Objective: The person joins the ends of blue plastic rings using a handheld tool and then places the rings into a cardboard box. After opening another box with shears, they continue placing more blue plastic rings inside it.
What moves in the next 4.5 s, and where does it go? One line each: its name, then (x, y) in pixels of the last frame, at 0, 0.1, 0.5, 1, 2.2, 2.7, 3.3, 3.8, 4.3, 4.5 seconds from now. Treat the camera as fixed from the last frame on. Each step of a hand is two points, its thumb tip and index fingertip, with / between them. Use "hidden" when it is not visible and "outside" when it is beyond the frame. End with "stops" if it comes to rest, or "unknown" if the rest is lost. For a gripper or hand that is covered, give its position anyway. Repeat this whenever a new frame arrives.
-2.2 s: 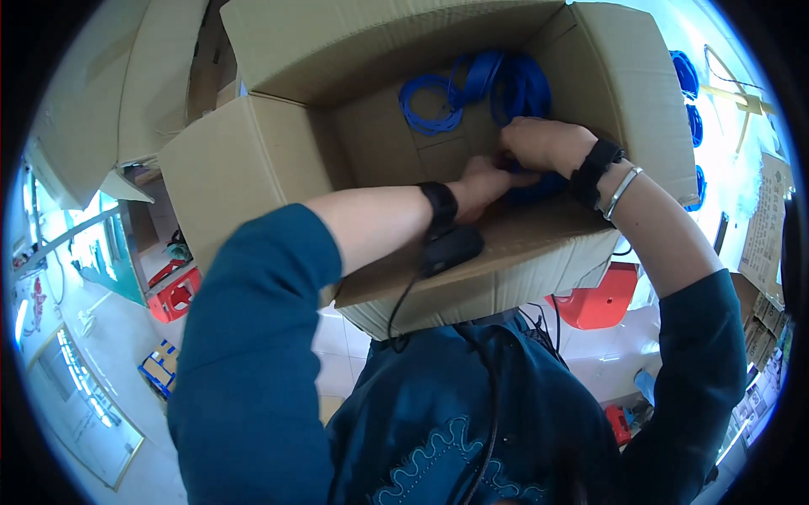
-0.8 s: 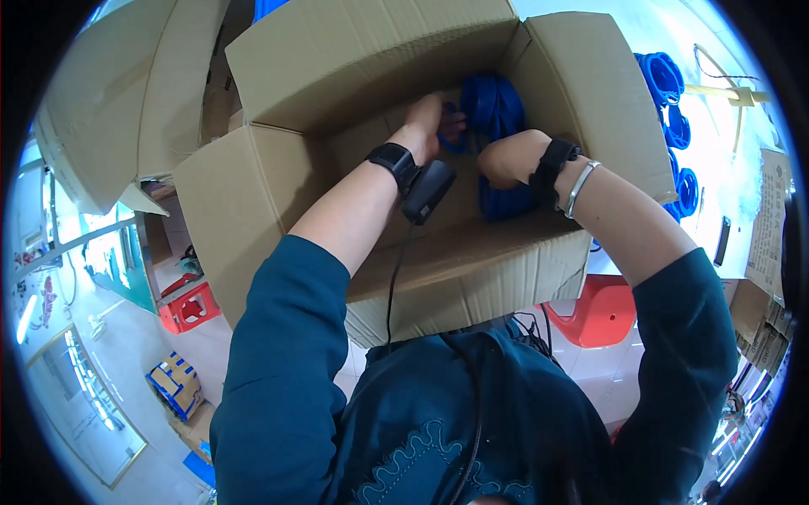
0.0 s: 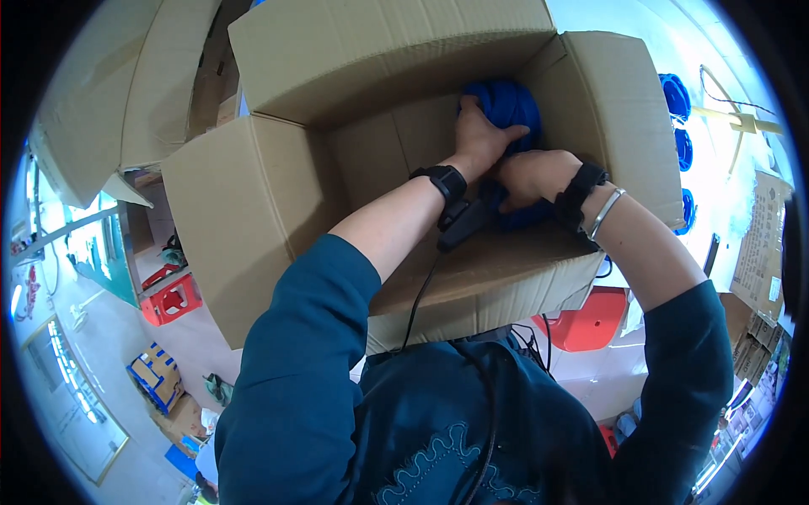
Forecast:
small bunch of blue plastic rings: (473, 114) (476, 112) (490, 106) (497, 104) (478, 102) (482, 101) (480, 97) (467, 102) (498, 130) (506, 181)
left hand: (522, 127)/(474, 97) (524, 128)/(476, 98) (535, 123)/(487, 90) (536, 118)/(495, 88) (524, 105)/(510, 105) (521, 118)/(510, 114) (509, 112)/(498, 111) (482, 97)/(482, 103) (459, 92)/(477, 108) (441, 152)/(470, 177)
right hand: (509, 210)/(501, 183) (511, 210)/(503, 184) (509, 213)/(508, 190) (507, 211)/(510, 187) (497, 161)/(505, 157) (507, 159)/(511, 151) (513, 158)/(497, 145) (513, 149)/(492, 134) (505, 144)/(503, 143) (500, 144)/(501, 143)

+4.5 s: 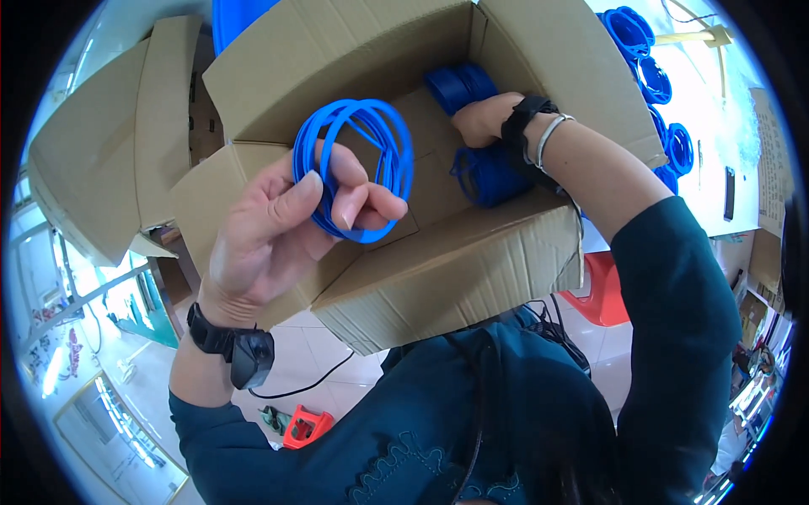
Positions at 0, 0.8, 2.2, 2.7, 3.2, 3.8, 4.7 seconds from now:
small bunch of blue plastic rings: (353, 169) (355, 218) (440, 95) (437, 96) hidden hidden hidden
left hand: (305, 164)/(351, 175) (278, 219)/(308, 244) (456, 104)/(463, 93) (443, 111)/(444, 103) (470, 166)/(460, 164) (473, 193)/(468, 184) (497, 198)/(494, 184)
right hand: (470, 132)/(475, 131) (473, 132)/(474, 130) (480, 138)/(478, 134) (486, 130)/(477, 125) (504, 140)/(508, 140) (511, 149)/(517, 149) (522, 155)/(531, 158)

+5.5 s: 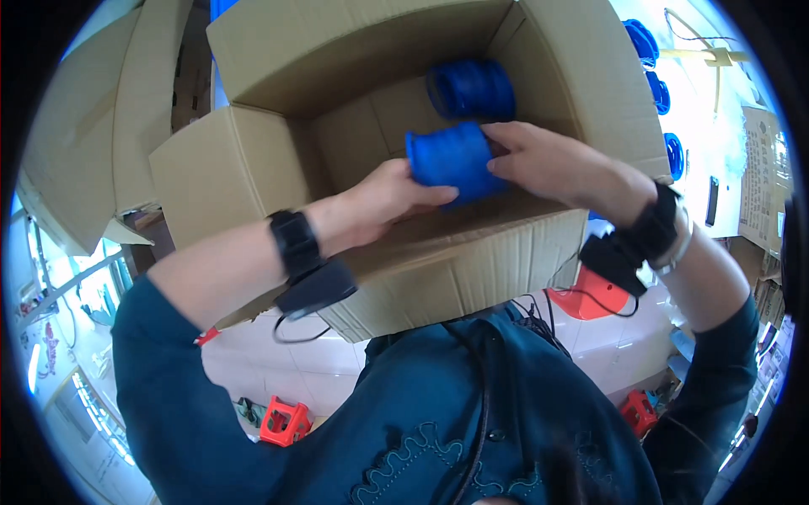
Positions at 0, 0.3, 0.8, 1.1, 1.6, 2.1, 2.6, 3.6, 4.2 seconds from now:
stack of blue plastic rings: (455, 163) (439, 152) (403, 135) (395, 118) (415, 96) (421, 97) (420, 97) (431, 90) (434, 92)
left hand: (460, 194)/(461, 171) (420, 236)/(419, 172) (392, 195)/(391, 149) (406, 132)/(406, 125) (420, 113)/(420, 106) (424, 111)/(423, 104) (426, 111)/(421, 101) (420, 104)/(407, 100) (427, 105)/(411, 92)
right hand: (495, 169)/(481, 141) (507, 254)/(491, 141) (465, 196)/(435, 106) (421, 120)/(407, 93) (431, 96)/(432, 77) (435, 79)/(439, 73) (456, 100)/(447, 99) (485, 131)/(481, 127) (467, 76)/(459, 71)

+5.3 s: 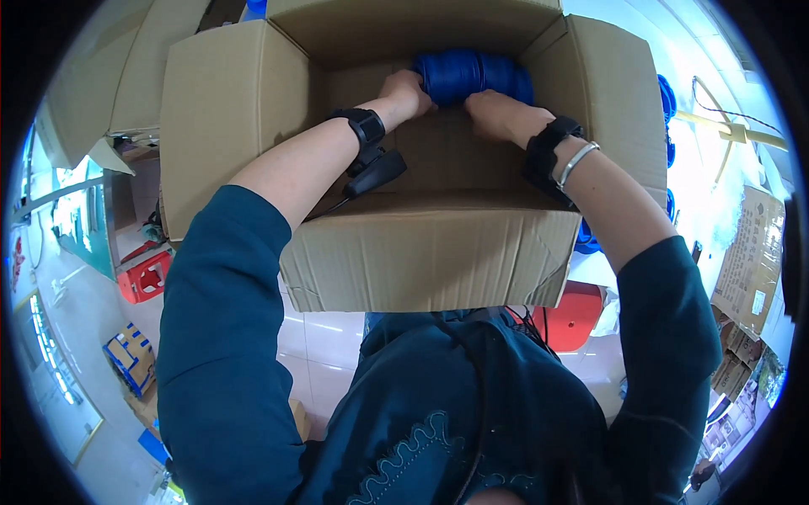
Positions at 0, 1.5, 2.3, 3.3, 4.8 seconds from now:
stack of blue plastic rings: (506, 82) (515, 84) (518, 90) (518, 86) (528, 79)
stack of blue plastic rings: (449, 77) (457, 80) (465, 84) (462, 81) (466, 70)
left hand: (436, 108)/(418, 90) (464, 88)/(457, 82) (471, 87)/(453, 83) (463, 106)/(438, 89) (452, 96)/(434, 76)
right hand: (481, 121)/(470, 114) (484, 105)/(488, 108) (488, 124)/(493, 120) (507, 147)/(503, 147) (498, 122)/(476, 118)

